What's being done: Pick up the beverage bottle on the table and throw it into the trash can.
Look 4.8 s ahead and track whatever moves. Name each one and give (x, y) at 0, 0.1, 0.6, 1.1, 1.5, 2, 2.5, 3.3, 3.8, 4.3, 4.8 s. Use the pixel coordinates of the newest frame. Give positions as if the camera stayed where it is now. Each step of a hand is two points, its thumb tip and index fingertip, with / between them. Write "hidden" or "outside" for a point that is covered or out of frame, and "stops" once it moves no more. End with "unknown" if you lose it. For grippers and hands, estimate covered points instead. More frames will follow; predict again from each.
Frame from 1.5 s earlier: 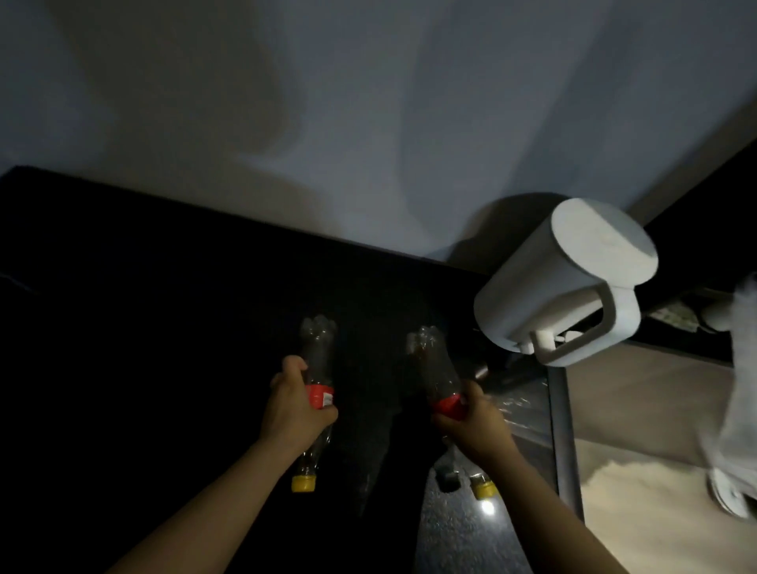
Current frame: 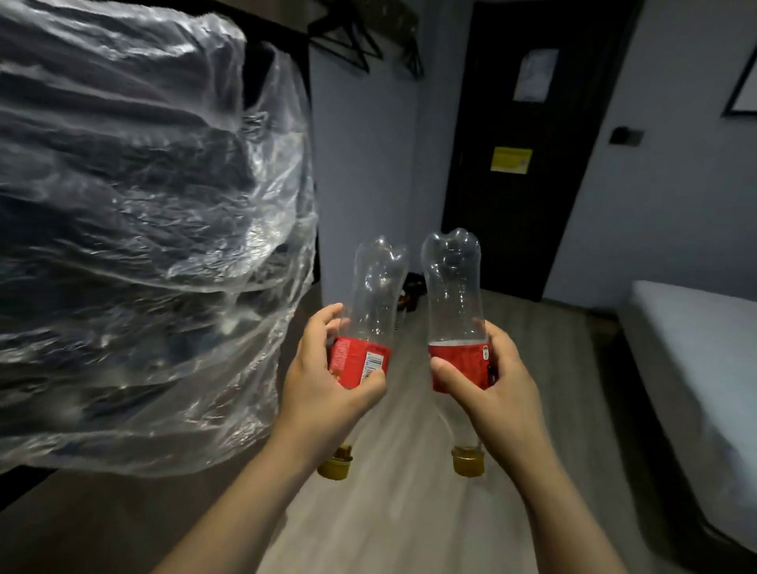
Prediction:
clear plastic bottle with red label and yellow cap: (361, 361) (386, 343) (422, 254) (473, 225) (487, 212) (469, 200) (466, 189) (447, 176) (423, 173) (421, 177) (420, 204)
clear plastic bottle with red label and yellow cap: (459, 362) (475, 348) (487, 260) (529, 229) (539, 216) (511, 198) (498, 190) (472, 179) (446, 174) (441, 177) (439, 204)
left hand: (388, 372)/(347, 302) (409, 355)/(376, 291) (437, 261)/(418, 228) (481, 228)/(466, 205) (497, 213)/(479, 196) (476, 202)/(463, 187) (473, 191)/(460, 180) (451, 179)/(443, 167) (427, 175)/(418, 166) (425, 178)/(415, 171) (423, 204)/(414, 202)
right hand: (436, 363)/(470, 316) (453, 345)/(484, 304) (474, 257)/(493, 239) (519, 227)/(533, 216) (531, 212)/(541, 204) (506, 196)/(514, 190) (493, 189)/(499, 184) (468, 177)/(473, 173) (443, 172)/(447, 170) (438, 175)/(440, 173) (436, 203)/(438, 202)

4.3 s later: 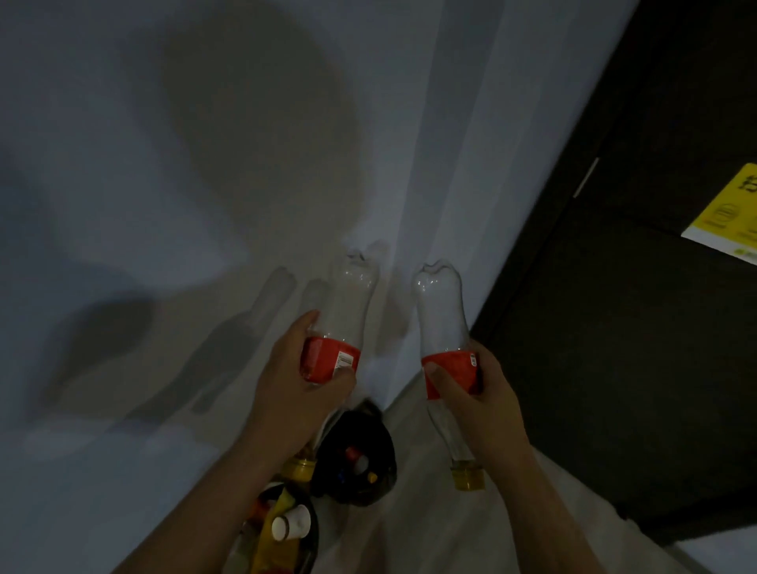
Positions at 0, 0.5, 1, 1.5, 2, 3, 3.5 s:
clear plastic bottle with red label and yellow cap: (330, 360) (368, 374) (347, 432) (341, 457) stops
clear plastic bottle with red label and yellow cap: (450, 374) (446, 379) (416, 432) (401, 452) (393, 457) (374, 442) (365, 440)
left hand: (349, 370)/(315, 306) (381, 377)/(355, 346) (357, 434)/(339, 418) (352, 460)/(338, 451) (349, 463)/(333, 456) (337, 477)/(327, 464) (334, 477)/(324, 462)
right hand: (432, 367)/(460, 334) (436, 375)/(447, 360) (405, 426)/(418, 419) (391, 447)/(404, 442) (384, 454)/(393, 448) (369, 449)/(378, 442) (371, 449)/(371, 434)

